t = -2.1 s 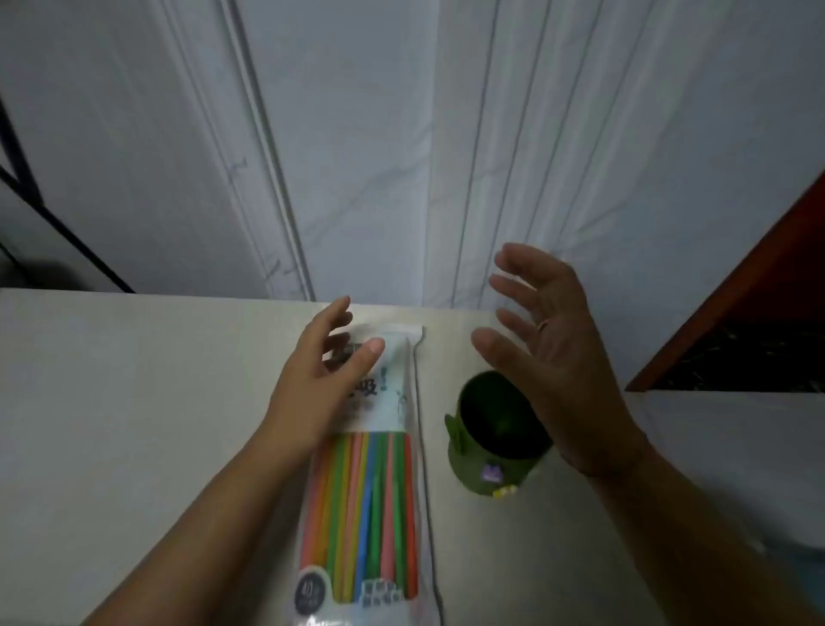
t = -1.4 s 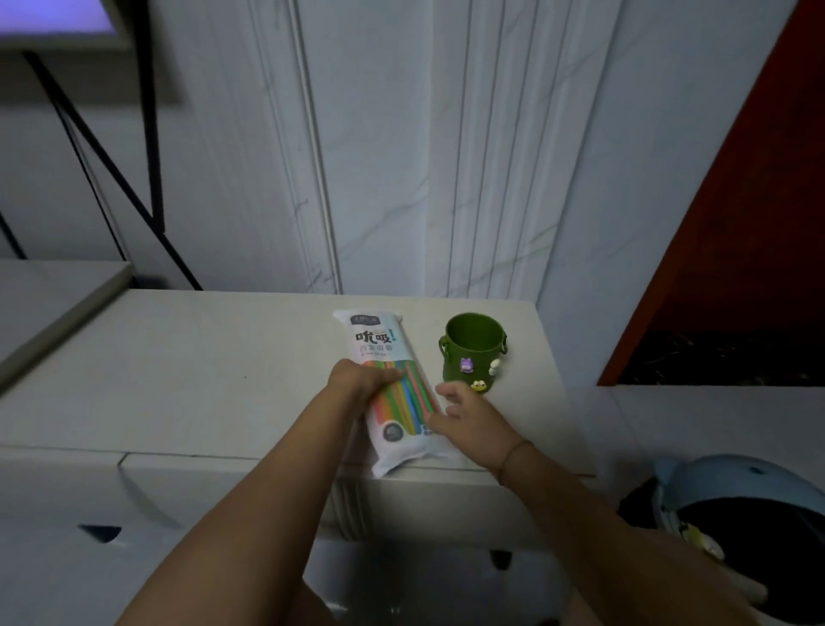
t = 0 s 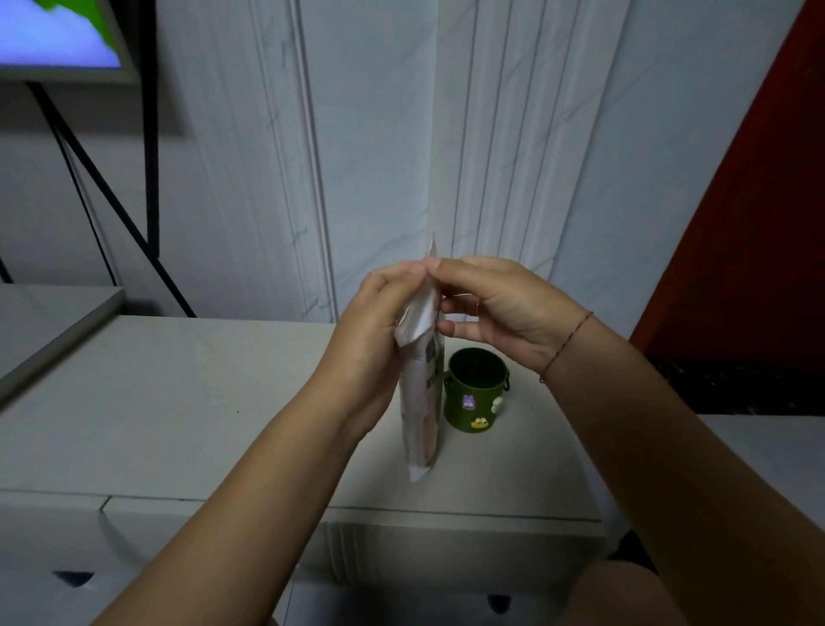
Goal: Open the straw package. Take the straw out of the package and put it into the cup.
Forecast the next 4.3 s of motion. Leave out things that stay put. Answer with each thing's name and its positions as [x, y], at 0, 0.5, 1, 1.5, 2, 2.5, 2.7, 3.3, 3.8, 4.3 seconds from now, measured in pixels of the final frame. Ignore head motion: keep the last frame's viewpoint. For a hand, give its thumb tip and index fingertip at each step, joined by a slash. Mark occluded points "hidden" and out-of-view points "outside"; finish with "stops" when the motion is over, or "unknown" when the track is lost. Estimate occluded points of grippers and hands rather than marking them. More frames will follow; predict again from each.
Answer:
white plastic straw package: [420, 368] [426, 376] [435, 373] [443, 360] [468, 345] [399, 368] [365, 327] [343, 331] [342, 376] [364, 378]
bunch of orange, green and pink straws: hidden hidden hidden hidden hidden hidden hidden [497, 381] [489, 366] [494, 366]
left hand: [420, 267]/[429, 271] [441, 273]/[432, 296] [433, 285]/[431, 303] [447, 261]/[440, 289] [454, 268]/[449, 305] [392, 342]/[406, 336] [416, 332]/[402, 315] [389, 335]/[378, 316] [369, 355]/[363, 346] [389, 356]/[380, 348]
right hand: [421, 262]/[416, 273] [439, 281]/[436, 287] [451, 285]/[459, 290] [500, 275]/[501, 287] [500, 314]/[486, 306] [493, 361]/[477, 353] [507, 358]/[482, 348] [496, 360]/[483, 357] [513, 349]/[507, 365] [487, 363]/[485, 364]

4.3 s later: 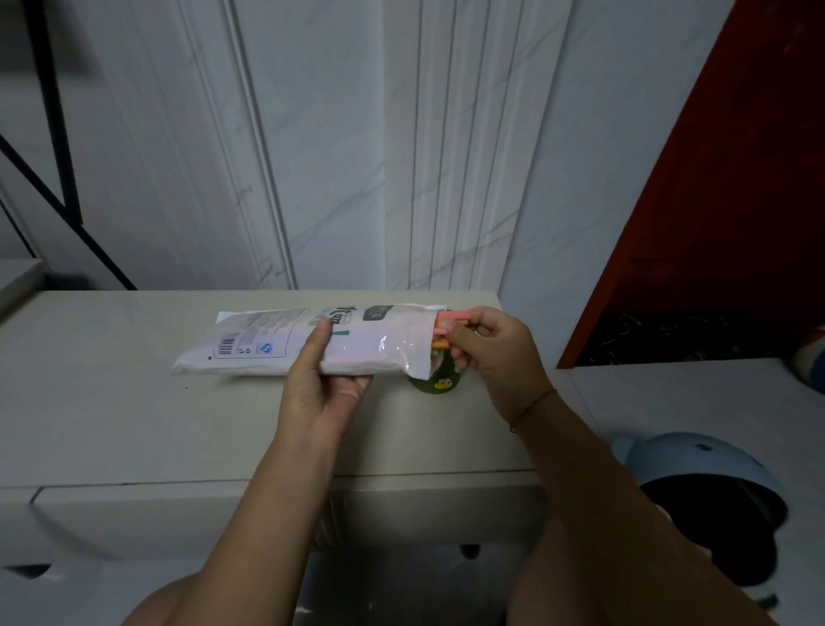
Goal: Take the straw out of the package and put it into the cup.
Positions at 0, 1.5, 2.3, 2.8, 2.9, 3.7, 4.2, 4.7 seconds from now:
white plastic straw package: [309, 342] [290, 342] [253, 345] [262, 346] [267, 347] [248, 352] [285, 358] [231, 354]
bunch of orange, green and pink straws: [451, 323] [511, 310] [522, 293] [504, 295] stops
bunch of green and red straws: hidden hidden hidden hidden hidden [421, 331] [469, 341] [502, 309]
left hand: [341, 319]/[333, 311] [326, 320]/[319, 313] [289, 318]/[285, 310] [300, 322]/[296, 313] [304, 324]/[300, 314] [288, 325]/[282, 311] [321, 342]/[313, 327] [270, 332]/[265, 320]
right hand: [447, 321]/[444, 323] [453, 298]/[447, 300] [485, 296]/[486, 302] [473, 324]/[474, 325] [472, 337]/[474, 349] [459, 327]/[456, 325] [430, 331]/[420, 322] [528, 290]/[520, 292]

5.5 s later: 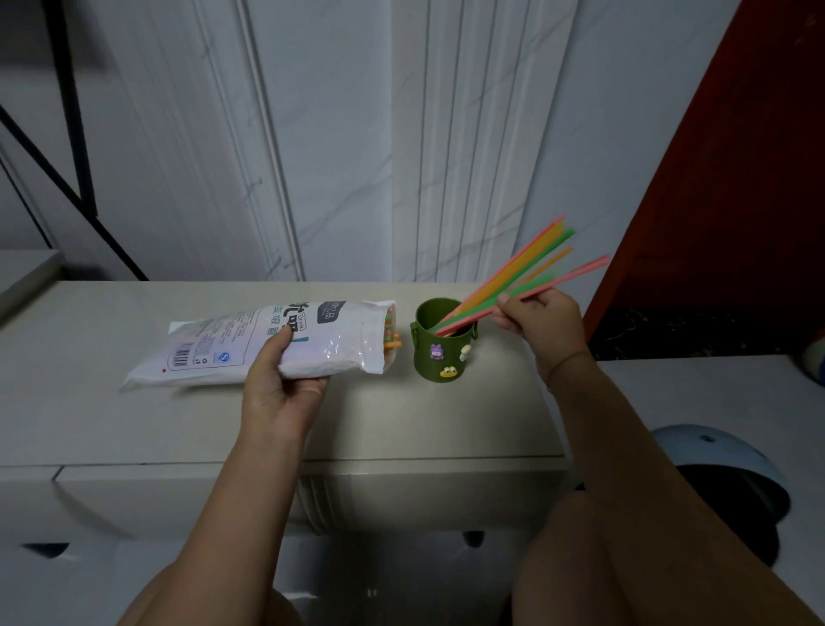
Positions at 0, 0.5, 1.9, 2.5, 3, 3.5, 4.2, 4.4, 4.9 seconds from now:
white plastic straw package: [264, 342] [284, 341] [296, 298] [299, 340] [273, 348] [261, 351] [254, 358] [249, 357] [270, 355]
bunch of green and red straws: [518, 296] [489, 286] [509, 287] stops
bunch of pink and yellow straws: hidden hidden hidden hidden [441, 332] [470, 326] [526, 306] [567, 294] [524, 291]
left hand: [304, 324]/[296, 315] [319, 325]/[309, 315] [373, 324]/[363, 290] [347, 328]/[346, 314] [326, 335]/[319, 321] [315, 334]/[304, 321] [307, 338]/[296, 328] [305, 337]/[295, 329] [323, 340]/[313, 328]
right hand: [501, 296]/[501, 288] [481, 289]/[479, 300] [449, 310]/[427, 298] [428, 330]/[426, 322] [470, 307]/[456, 313] [489, 305]/[482, 310] [522, 284]/[511, 288] [561, 273]/[552, 276] [492, 295]/[490, 297]

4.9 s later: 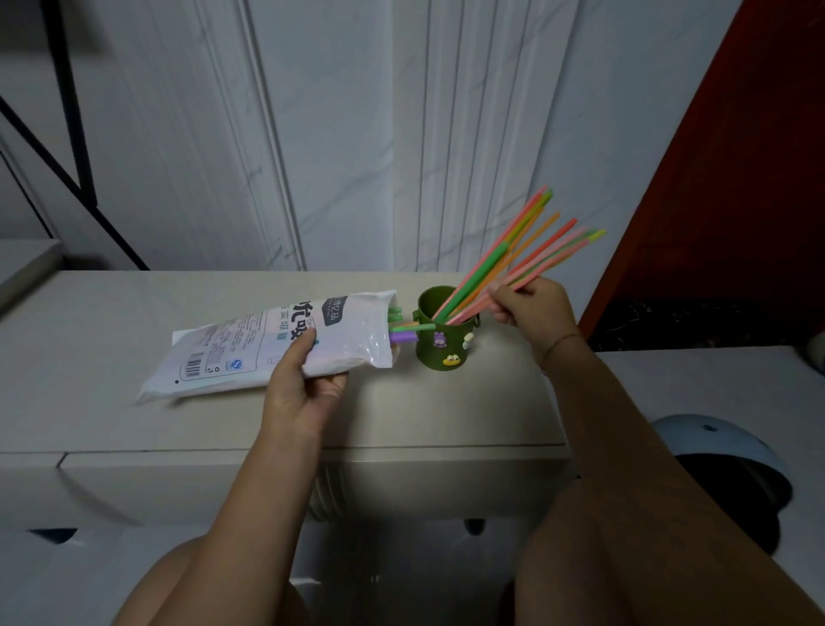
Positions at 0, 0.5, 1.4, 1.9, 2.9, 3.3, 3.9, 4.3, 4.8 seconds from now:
white plastic straw package: [271, 343] [294, 341] [277, 347] [272, 346] [276, 347] [285, 348] [295, 335] [298, 333] [304, 333]
bunch of pink and yellow straws: [526, 276] [511, 274] [519, 251] stops
bunch of purple, green and orange straws: hidden hidden [455, 332] [483, 325] [522, 279] [506, 283] [511, 289] stops
left hand: [324, 328]/[313, 317] [342, 330]/[332, 318] [333, 331]/[320, 319] [331, 331]/[316, 320] [333, 333]/[319, 322] [339, 335]/[327, 325] [359, 331]/[347, 319] [363, 331]/[354, 317] [365, 331]/[355, 315]
right hand: [494, 283]/[492, 285] [483, 289]/[482, 296] [468, 315]/[461, 317] [471, 308]/[463, 311] [496, 281]/[494, 284] [502, 276]/[503, 279] [441, 337]/[435, 333] [434, 337]/[429, 336] [429, 339]/[425, 327]

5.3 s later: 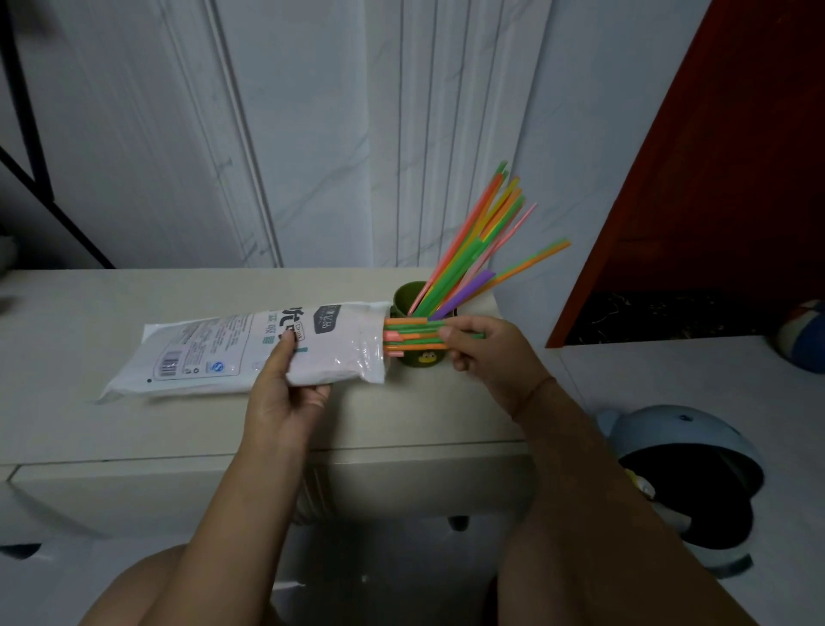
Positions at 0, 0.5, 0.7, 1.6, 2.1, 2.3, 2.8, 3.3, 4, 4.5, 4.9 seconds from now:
white plastic straw package: [251, 348] [275, 349] [268, 350] [248, 358] [246, 359] [224, 357] [221, 354] [226, 356] [242, 353] [259, 346] [267, 307]
bunch of green and orange straws: [428, 334] [434, 345] [431, 342] [465, 332] [483, 325] [496, 312] [570, 282] [539, 257] [492, 266] stops
left hand: [304, 328]/[297, 318] [325, 330]/[314, 321] [323, 334]/[310, 324] [300, 337]/[288, 327] [302, 339]/[288, 330] [278, 332]/[266, 327] [278, 329]/[266, 325] [283, 333]/[271, 326] [299, 334]/[286, 327] [320, 333]/[305, 322] [347, 345]/[330, 313]
right hand: [440, 331]/[436, 324] [422, 341]/[418, 333] [421, 339]/[420, 328] [466, 309]/[459, 314] [454, 308]/[451, 314] [487, 292]/[484, 298] [550, 265]/[548, 271] [503, 256]/[501, 267] [475, 283]/[476, 290] [441, 344]/[440, 345] [435, 328]/[396, 329]

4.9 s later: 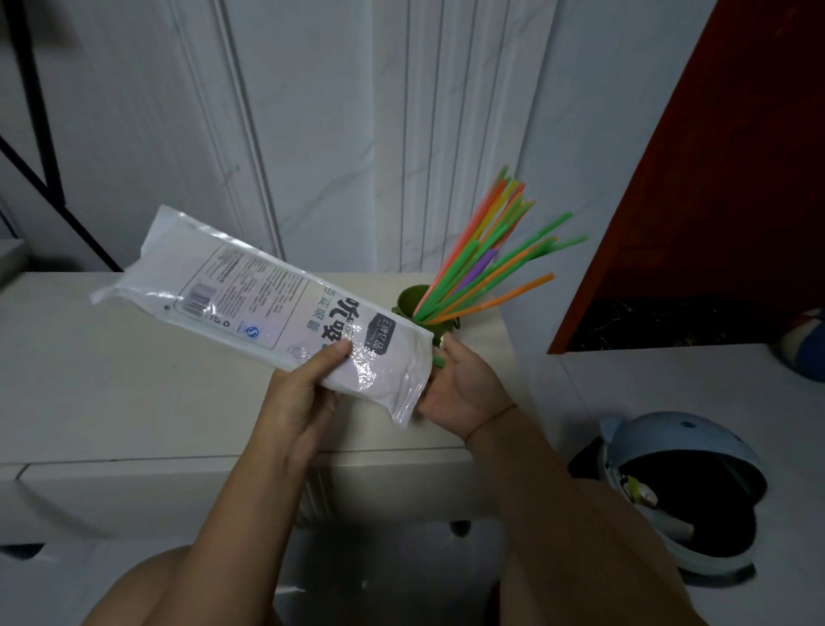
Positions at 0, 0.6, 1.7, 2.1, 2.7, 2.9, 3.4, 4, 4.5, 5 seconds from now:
white plastic straw package: [273, 310] [262, 333] [254, 363] [276, 368] [247, 363] [252, 360] [256, 354] [265, 350] [260, 359] [244, 362]
bunch of green, orange and peach straws: hidden [424, 367] [449, 340] [479, 337] [548, 284] [507, 285] [498, 279] stops
bunch of blue and pink straws: hidden hidden [389, 359] [412, 376] [384, 354] [388, 352] [394, 349] [413, 362] [442, 343] [462, 329]
left hand: [351, 347]/[335, 317] [326, 338]/[317, 321] [304, 349]/[294, 338] [324, 357]/[317, 346] [296, 345]/[288, 336] [301, 343]/[292, 334] [304, 338]/[297, 329] [322, 338]/[311, 326] [316, 347]/[303, 339] [300, 347]/[290, 341]
right hand: [439, 332]/[400, 333] [417, 348]/[404, 345] [459, 323]/[456, 324] [436, 330]/[431, 330] [520, 273]/[520, 276] [472, 286]/[469, 292] [475, 288]/[477, 293] [409, 342]/[403, 347] [442, 326]/[435, 326] [460, 316]/[456, 322]

